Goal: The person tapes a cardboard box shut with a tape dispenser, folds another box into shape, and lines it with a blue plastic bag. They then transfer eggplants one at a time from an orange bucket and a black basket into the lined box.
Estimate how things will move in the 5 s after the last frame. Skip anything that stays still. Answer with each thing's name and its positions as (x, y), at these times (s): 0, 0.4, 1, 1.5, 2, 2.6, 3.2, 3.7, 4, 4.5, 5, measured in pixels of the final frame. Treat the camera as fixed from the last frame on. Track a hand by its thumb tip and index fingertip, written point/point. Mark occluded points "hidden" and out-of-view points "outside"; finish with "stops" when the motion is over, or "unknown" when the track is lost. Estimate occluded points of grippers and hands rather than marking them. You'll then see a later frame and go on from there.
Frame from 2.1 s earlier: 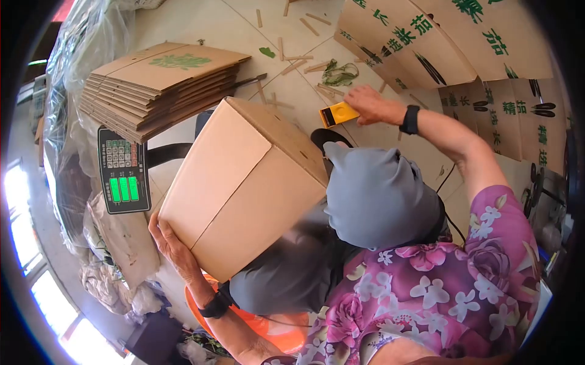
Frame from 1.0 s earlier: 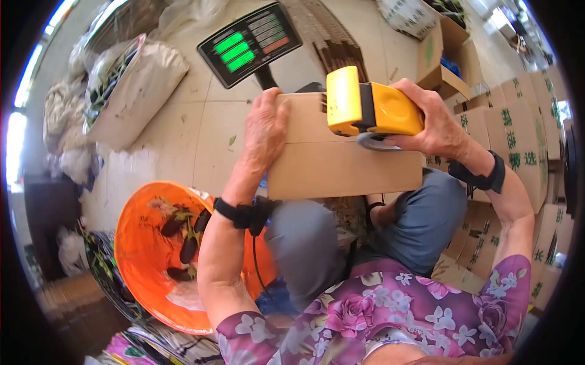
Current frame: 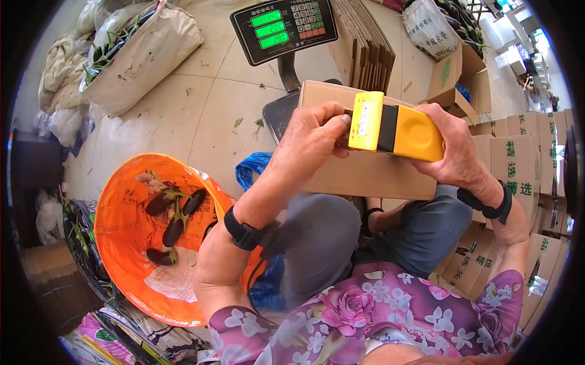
brown cardboard box: (366, 160) (366, 160) (366, 160) (366, 160) (366, 160) (351, 152) (344, 152) (376, 157) (390, 153) (407, 148) (421, 147)
yellow tape dispenser: (395, 130) (409, 128) (440, 114) (397, 126) (375, 128) (380, 132) (395, 136) (422, 146) (450, 168) (443, 166) (420, 179)
left hand: (354, 115)/(361, 120) (348, 108)/(350, 121) (313, 94)/(319, 99) (240, 110)/(244, 114) (253, 125)/(260, 133) (292, 139)/(288, 138) (288, 84)/(292, 83) (322, 102)/(307, 81) (315, 97)/(301, 76) (319, 92)/(302, 76) (319, 91)/(306, 70)
right hand: (409, 154)/(413, 112) (421, 166)/(425, 115) (442, 153)/(450, 105) (410, 154)/(414, 110) (393, 151)/(395, 106) (394, 155)/(393, 110) (410, 161)/(408, 115) (442, 168)/(446, 130) (457, 184)/(465, 157) (451, 178)/(460, 154) (422, 191)/(430, 171)

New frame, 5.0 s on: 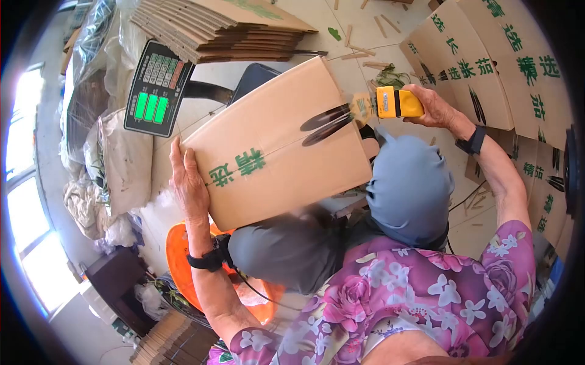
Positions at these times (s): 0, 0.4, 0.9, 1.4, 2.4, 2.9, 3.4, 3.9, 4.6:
brown cardboard box: (276, 146) (278, 144) (287, 139) (289, 135) (266, 138) (263, 146) (274, 147) (277, 136) (279, 135)
yellow tape dispenser: (398, 103) (356, 105) (382, 102) (356, 81) stops
left hand: (188, 150)/(174, 137) (185, 147)/(177, 140) (185, 146)/(177, 135) (180, 148)/(174, 139) (182, 177)/(186, 171) (227, 157)/(205, 142) (229, 159)/(226, 150) (224, 165)/(213, 165) (247, 154)/(223, 151)
right hand: (406, 119)/(402, 90) (368, 109)/(354, 92) (378, 107)/(384, 105) (345, 112)/(352, 118) (325, 68)/(288, 42) (312, 211)/(303, 205) (344, 134)/(322, 122) (329, 99)/(330, 88) (290, 110)/(299, 96)

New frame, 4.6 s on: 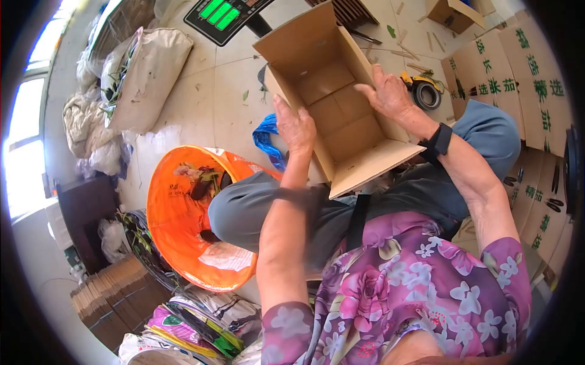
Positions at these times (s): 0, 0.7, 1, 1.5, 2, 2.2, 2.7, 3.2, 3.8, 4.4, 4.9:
brown cardboard box: (336, 105) (344, 96) (342, 96) (344, 96) (344, 87) (351, 84) stops
blue plastic bag: (267, 139) (267, 139) (267, 139) (267, 139) (267, 139) (267, 139) (270, 132) (204, 132) (134, 135) (165, 173) (189, 191)
left hand: (298, 109)/(273, 96) (303, 93)/(283, 85) (305, 100)/(285, 89) (304, 92)/(282, 79) (254, 142)/(248, 134) (276, 148)/(266, 144) (273, 149)/(271, 145) (205, 107)/(203, 100) (181, 129)/(186, 105) (165, 143)/(178, 133) (167, 183)/(169, 177)
right hand: (365, 82)/(378, 74) (365, 56)/(380, 59) (364, 58)/(377, 58) (364, 57)/(375, 59) (369, 51)/(384, 44) (376, 63)/(383, 60) (347, 87)/(350, 79) (324, 108)/(331, 108) (205, 108)/(181, 106) (212, 133)/(210, 118) (252, 119)/(257, 110)

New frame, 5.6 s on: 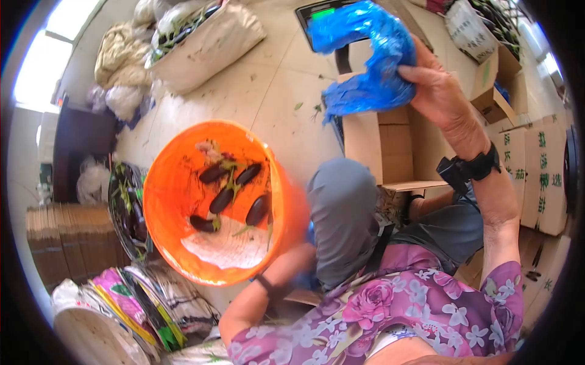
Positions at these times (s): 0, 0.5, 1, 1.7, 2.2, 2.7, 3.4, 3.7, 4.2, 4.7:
blue plastic bag: (377, 59) (449, 82) (480, 73) (452, 97) (475, 138) (461, 112) (451, 121) (425, 129) (448, 116) (443, 120)
left hand: (316, 247)/(317, 236) (399, 144)/(390, 140) (438, 68)/(443, 69) (445, 80)/(449, 76) (481, 118)/(486, 112) (407, 40)/(409, 36) (483, 55)/(487, 48) (430, 30)/(437, 32) (459, 144)/(447, 100) (430, 97)/(430, 97)
right hand: (403, 69)/(385, 32) (510, 53)/(493, 17) unknown

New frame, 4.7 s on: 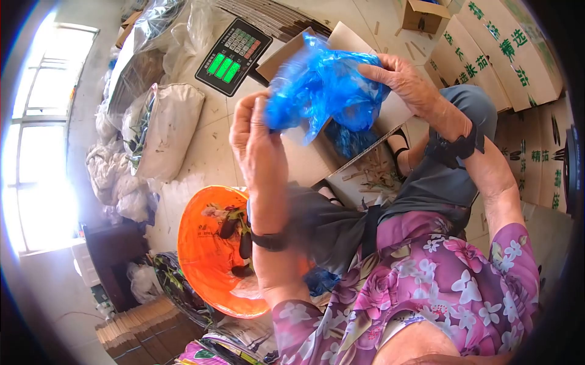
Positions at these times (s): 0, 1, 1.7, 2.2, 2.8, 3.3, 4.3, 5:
blue plastic bag: (324, 91) (344, 110) (305, 142) (323, 127) (323, 105) (316, 115) (363, 135) (337, 112)
left hand: (267, 101)/(273, 97) (239, 131)/(240, 131) (217, 113)/(222, 113) (241, 141)/(241, 128) (210, 119)/(223, 122) (192, 107)/(203, 104) (268, 136)/(271, 129) (245, 128)/(243, 120)
right hand: (365, 71)/(358, 71) (441, 102)/(435, 105) (310, 177)/(310, 153) (387, 37)/(381, 40) (425, 3)/outside (349, 39)/(340, 29) (388, 56)/(386, 55) (413, 25)/(410, 18)

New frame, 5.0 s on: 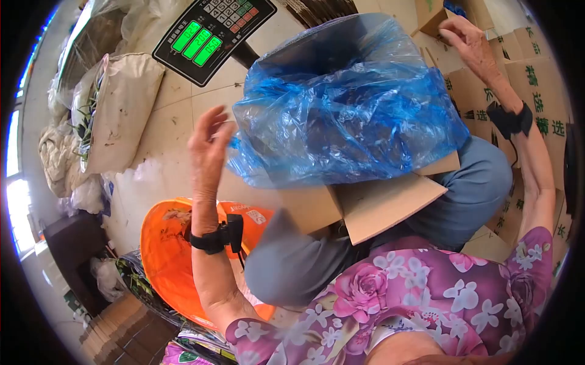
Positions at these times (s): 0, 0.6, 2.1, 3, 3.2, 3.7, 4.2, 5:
brown cardboard box: (352, 137) (352, 137) (352, 137) (334, 118) (338, 119) (342, 127) (356, 136) (342, 128)
blue plastic bag: (347, 114) (339, 101) (349, 123) (337, 121) (342, 121) (346, 131) (357, 136) (350, 128)
left hand: (229, 122)/(225, 110) (286, 154)/(280, 114) (345, 215)/(351, 199) (263, 156)/(240, 133) (274, 157)/(256, 134) (276, 164)/(271, 138) (293, 170)/(286, 145) (288, 174)/(284, 150)
right hand: (444, 38)/(442, 29) (406, 118)/(404, 111) (437, 113)/(421, 110) (350, 158)/(349, 154) (361, 148)/(354, 144) (363, 116)/(350, 101) (395, 128)/(389, 117) (343, 157)/(333, 152)

